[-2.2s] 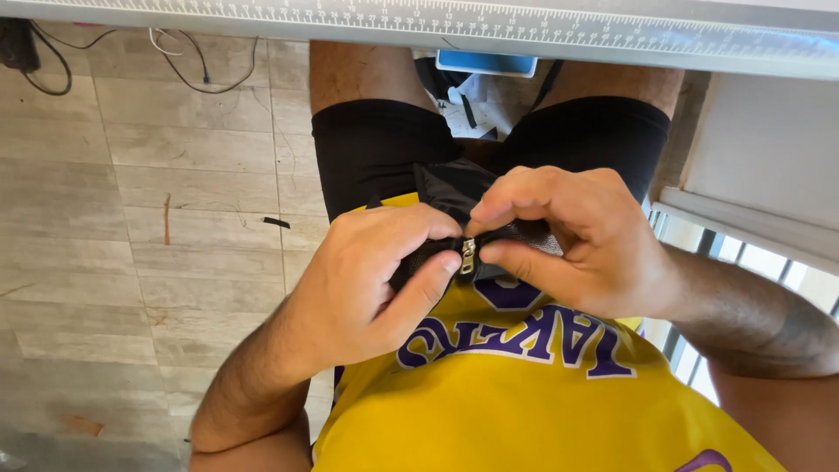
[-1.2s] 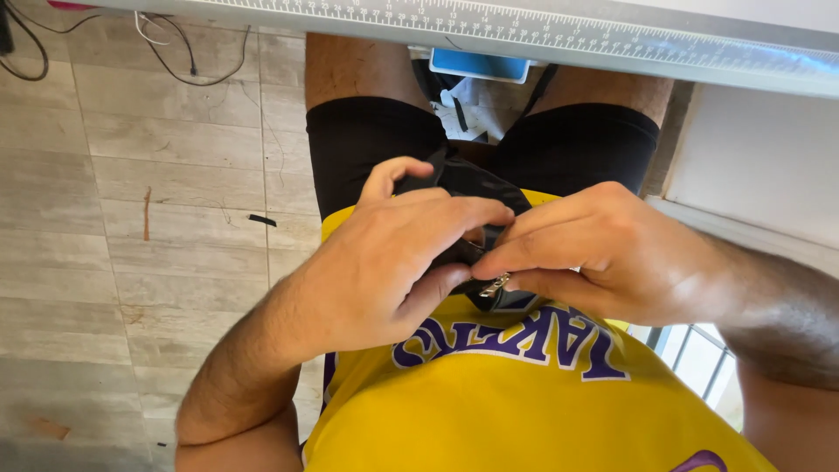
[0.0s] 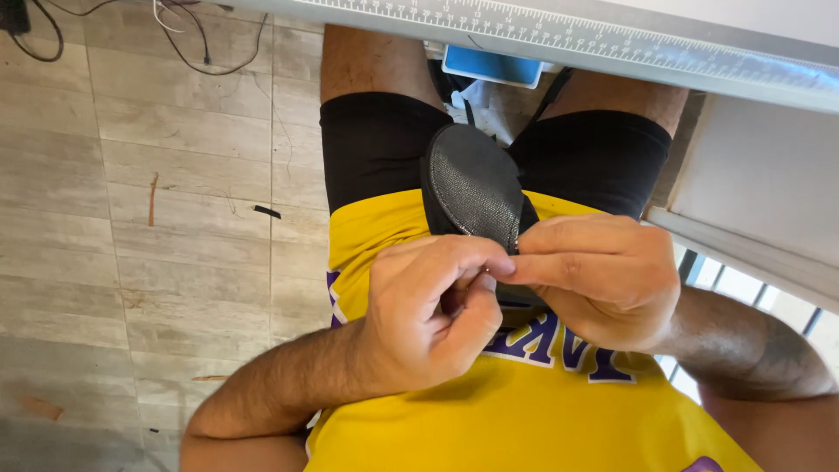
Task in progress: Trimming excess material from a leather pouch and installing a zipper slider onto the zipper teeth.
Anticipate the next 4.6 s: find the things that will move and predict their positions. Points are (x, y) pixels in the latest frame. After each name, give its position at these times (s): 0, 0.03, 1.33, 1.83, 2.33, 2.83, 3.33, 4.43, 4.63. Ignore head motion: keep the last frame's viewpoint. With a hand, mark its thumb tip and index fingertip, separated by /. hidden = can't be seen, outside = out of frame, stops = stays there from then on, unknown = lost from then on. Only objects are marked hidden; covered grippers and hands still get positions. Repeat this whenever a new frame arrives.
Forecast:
black leather pouch: (480, 216) (480, 221) (481, 207) (479, 206) (491, 178) (483, 205) (485, 244) (498, 315) (511, 315)
metal zipper slider: hidden hidden (505, 201) (502, 207) (518, 176) (494, 171) (482, 185) hidden hidden
left hand: (486, 281)/(506, 274) (486, 280)/(507, 273) (476, 201)/(479, 173) (488, 211)/(480, 169) (527, 174)/(541, 125) (492, 165)/(498, 160) (474, 173)/(483, 172) (480, 357)/(483, 339) (487, 355)/(491, 344)
right hand: (521, 270)/(500, 274) (518, 274)/(500, 273) (501, 205)/(506, 176) (506, 204)/(511, 182) (517, 165)/(510, 155) (496, 214)/(505, 176) (544, 312)/(519, 316) (601, 470)/(555, 430) (631, 471)/(589, 449)

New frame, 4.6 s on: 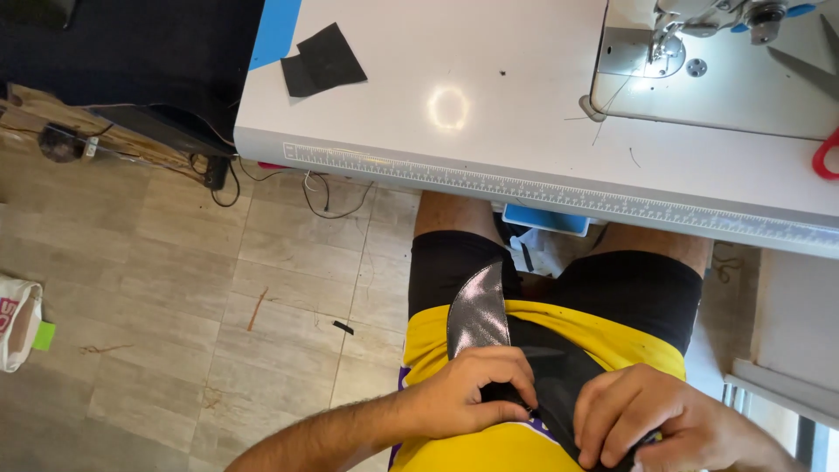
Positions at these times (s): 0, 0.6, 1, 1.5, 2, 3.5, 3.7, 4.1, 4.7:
black leather pouch: (544, 367) (548, 369) (545, 360) (585, 319) (569, 317) (563, 307) (564, 307) (559, 303) (545, 306)
metal zipper slider: hidden hidden (528, 404) (534, 301) (538, 302) stops
left hand: (531, 410)/(534, 402) (520, 420)/(540, 419) (532, 406)/(538, 395) (527, 304)/(529, 286) (532, 299)/(540, 289) (545, 306)/(552, 286) (544, 304)/(549, 292) (537, 297)/(537, 294) (532, 298)/(536, 278)
right hand: (624, 459)/(603, 464) outside (622, 420)/(588, 408) (602, 298)/(589, 282) (562, 309)/(569, 268) (551, 314)/(568, 279) (550, 315)/(568, 277) (549, 315)/(563, 276) (551, 305)/(545, 286)

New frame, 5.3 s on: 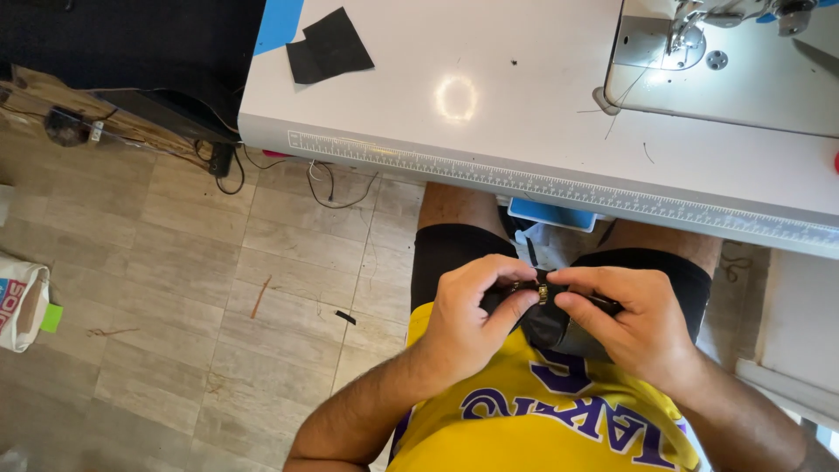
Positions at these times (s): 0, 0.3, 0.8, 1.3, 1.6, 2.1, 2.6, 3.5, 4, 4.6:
black leather pouch: (544, 308) (536, 311) (540, 309) (536, 310) (533, 306) (519, 311) (520, 314) (537, 308) (533, 309) (528, 310)
left hand: (537, 291)/(534, 276) (544, 303)/(542, 296) (534, 298)/(536, 294) (531, 295)/(542, 289) (531, 298)/(543, 286) (535, 309)/(542, 294) (538, 314)/(543, 292) (529, 305)/(527, 293) (532, 306)/(527, 296) (532, 309)/(532, 305)
right hand: (560, 299)/(551, 279) (552, 306)/(548, 301) (540, 316)/(551, 292) (543, 297)/(542, 286) (548, 294)/(540, 289) (541, 304)/(531, 299) (546, 305)/(544, 300) (553, 293)/(554, 291) (543, 303)/(548, 301) (542, 303)/(539, 296)

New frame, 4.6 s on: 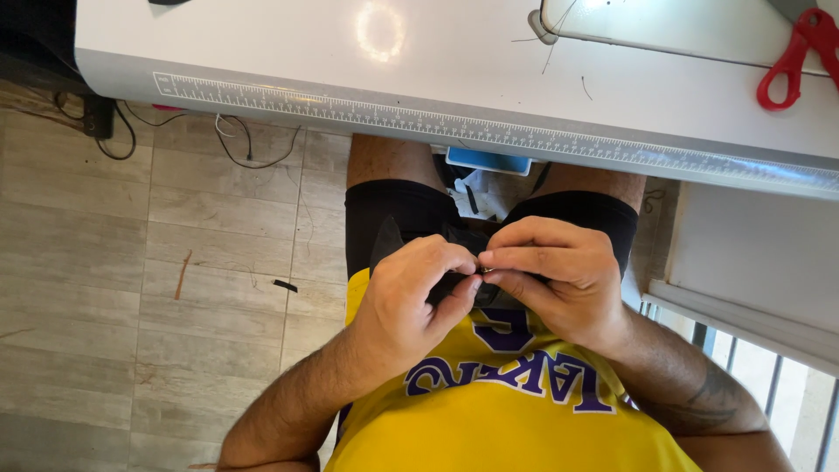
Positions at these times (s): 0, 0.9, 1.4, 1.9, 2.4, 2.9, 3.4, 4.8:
black leather pouch: (469, 278) (474, 280) (462, 309) (500, 281) (488, 283) (486, 280) (488, 281) (483, 275)
metal zipper slider: (485, 270) (495, 306) (499, 373) (469, 255) (476, 277) (475, 277) (479, 279) (474, 272)
left hand: (473, 276)/(473, 272) (468, 330)/(468, 342) (451, 399)/(461, 403) (459, 257)/(445, 264) (462, 272)/(448, 276) (464, 274)/(443, 282) (469, 275)/(448, 276) (465, 266)/(447, 267)
right hand: (484, 268)/(481, 262) (495, 366)/(502, 327) (524, 388)/(503, 381) (530, 266)/(520, 258) (491, 275)/(492, 236) (487, 282)/(482, 247) (486, 288)/(488, 248) (476, 281)/(476, 249)

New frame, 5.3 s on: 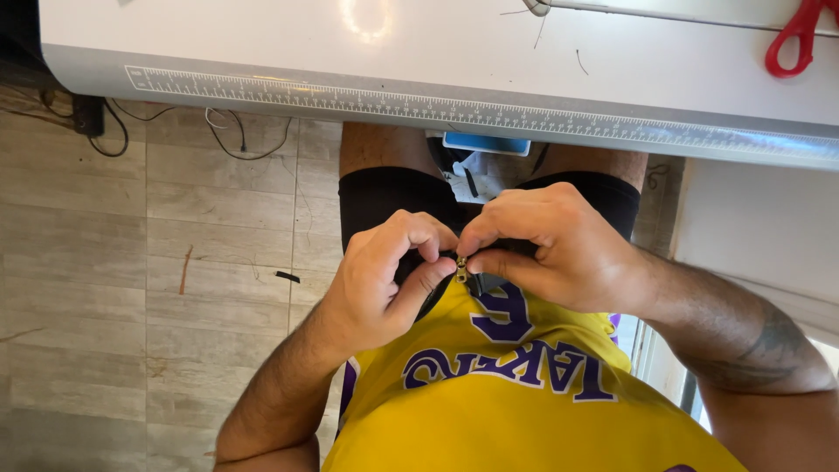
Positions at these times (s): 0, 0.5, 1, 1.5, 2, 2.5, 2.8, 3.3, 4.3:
black leather pouch: (469, 269) (470, 277) (463, 278) (464, 290) (472, 308) (478, 306) (480, 300) (445, 276) (451, 265)
metal zipper slider: (461, 267) (460, 272) (460, 269) (458, 273) (471, 309) (487, 311) (492, 267) (489, 311) hidden
left hand: (451, 261)/(430, 263) (450, 253)/(440, 265) (453, 252)/(429, 258) (454, 267)/(451, 256) (461, 297)/(474, 245) (466, 295)/(495, 240) (495, 317)/(481, 249) (478, 319)/(499, 275) (488, 347)/(492, 297)
right hand: (463, 266)/(462, 259) (459, 257)/(460, 265) (463, 258)/(459, 262) (469, 266)/(462, 261) (480, 318)/(447, 304) (493, 318)/(467, 306) (496, 280)/(478, 255) (490, 313)/(479, 300) (487, 331)/(481, 317)

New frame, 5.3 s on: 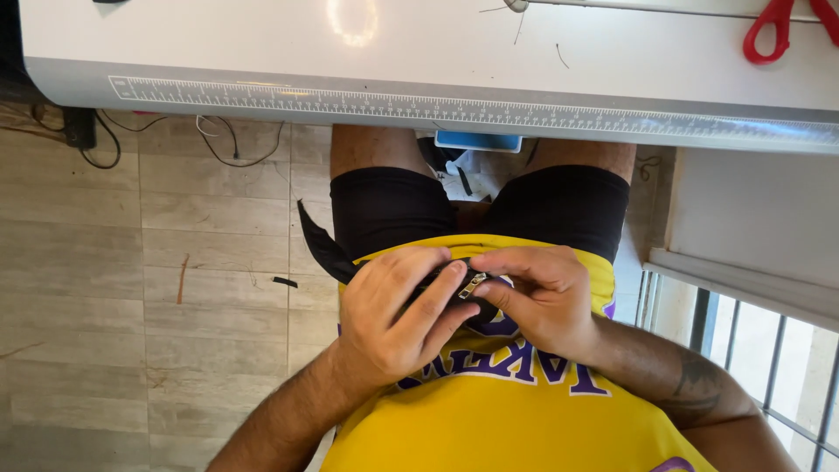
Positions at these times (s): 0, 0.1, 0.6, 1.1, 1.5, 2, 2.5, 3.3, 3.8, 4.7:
black leather pouch: (426, 278) (426, 279) (427, 265) (424, 264) (425, 263) (424, 265) (403, 272) (390, 284) (436, 285) (435, 279)
left hand: (471, 299)/(466, 267) (474, 293)/(474, 271) (468, 281)/(456, 280) (474, 279)/(459, 283) (477, 275)/(462, 290) (485, 280)/(472, 292) (480, 293)/(463, 299) (475, 300)/(467, 303) (463, 316)/(474, 260) (467, 284)/(442, 286)
right hand: (475, 286)/(473, 258) (477, 285)/(476, 260) (487, 281)/(487, 251) (487, 274)/(499, 253) (490, 269)/(497, 255) (494, 272)/(486, 264) (492, 288)/(475, 275) (495, 288)/(485, 286) (487, 286)/(473, 286) (473, 255)/(468, 265)

